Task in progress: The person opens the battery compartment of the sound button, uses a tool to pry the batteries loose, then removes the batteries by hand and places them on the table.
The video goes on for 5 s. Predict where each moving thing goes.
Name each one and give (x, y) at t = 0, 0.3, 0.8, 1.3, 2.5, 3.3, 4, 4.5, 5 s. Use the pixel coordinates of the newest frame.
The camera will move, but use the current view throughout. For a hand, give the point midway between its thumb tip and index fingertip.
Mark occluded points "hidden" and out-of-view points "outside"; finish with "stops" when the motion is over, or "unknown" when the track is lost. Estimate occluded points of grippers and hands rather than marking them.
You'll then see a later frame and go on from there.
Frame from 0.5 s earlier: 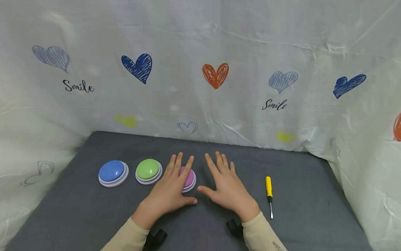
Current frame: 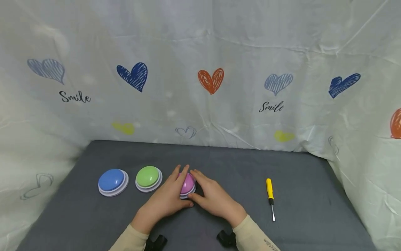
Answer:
pink sound button with white base: (187, 184) (189, 185) (194, 187) (203, 200) (208, 218) (207, 215) (206, 210) (207, 205) (207, 202)
left hand: (180, 181) (181, 182) (185, 182) (193, 195) (196, 221) (196, 212) (190, 208) (188, 202) (189, 201)
right hand: (178, 180) (178, 180) (183, 182) (191, 197) (196, 217) (195, 218) (198, 216) (199, 209) (201, 203)

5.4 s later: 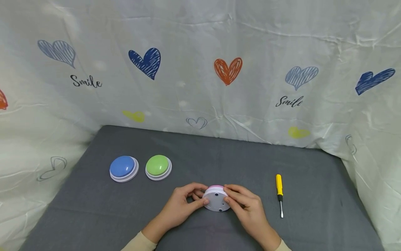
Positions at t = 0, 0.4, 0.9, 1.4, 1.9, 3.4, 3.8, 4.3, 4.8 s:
left hand: (198, 193) (198, 192) (199, 189) (201, 194) (202, 197) stops
right hand: (212, 191) (212, 191) (213, 190) (208, 196) (207, 197) (204, 205) (204, 206) (202, 205) (200, 208)

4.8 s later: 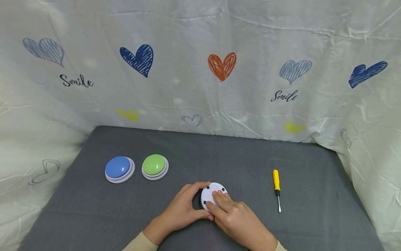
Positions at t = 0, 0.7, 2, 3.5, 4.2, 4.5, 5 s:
white battery cover: hidden hidden hidden (248, 173) (257, 164) stops
right hand: (198, 206) (196, 205) (209, 195) (236, 175) (244, 165) stops

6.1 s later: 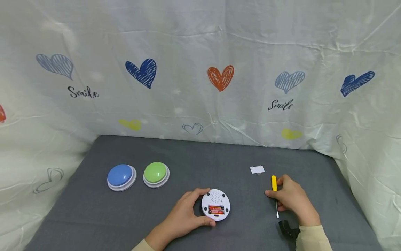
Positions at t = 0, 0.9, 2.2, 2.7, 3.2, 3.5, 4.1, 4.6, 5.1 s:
yellow-handled screwdriver: (275, 194) (263, 186) (240, 197) (241, 198) (243, 197) (244, 195) (247, 192) stops
red and black battery: (216, 212) (216, 212) (216, 212) (216, 212) (216, 212) (216, 212) (216, 212) (215, 209) (220, 202)
right hand: (258, 187) (246, 180) (225, 194) (224, 195) (227, 194) (229, 191) (232, 187) (235, 185) (235, 184)

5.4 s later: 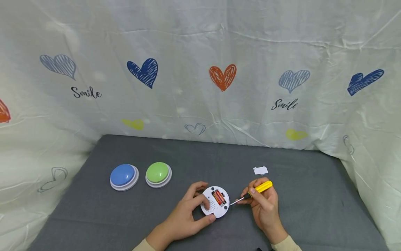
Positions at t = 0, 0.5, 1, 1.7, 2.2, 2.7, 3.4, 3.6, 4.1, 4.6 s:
yellow-handled screwdriver: (253, 192) (250, 190) (240, 192) (238, 191) (238, 199) (235, 203) (242, 198) (246, 196) (243, 190) (237, 199)
right hand: (239, 186) (232, 185) (228, 190) (226, 189) (229, 191) (232, 189) (235, 184) (237, 178) (235, 178) (228, 183)

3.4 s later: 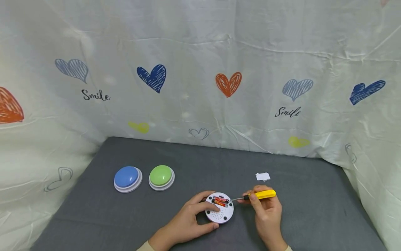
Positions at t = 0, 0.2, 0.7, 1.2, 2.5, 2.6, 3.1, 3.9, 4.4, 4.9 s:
yellow-handled screwdriver: (254, 197) (257, 194) (252, 190) (245, 200) (243, 208) (241, 195) stops
red and black battery: (221, 200) (221, 200) (221, 200) (221, 200) (224, 201) (224, 202) (226, 205) (225, 207) (225, 213) (247, 197)
left hand: (207, 216) (207, 216) (206, 216) (206, 216) (201, 211) (200, 210) (201, 211) stops
right hand: (238, 188) (240, 182) (238, 183) (231, 188) (231, 189) (231, 188) (212, 203) (211, 205) (212, 213) (232, 195)

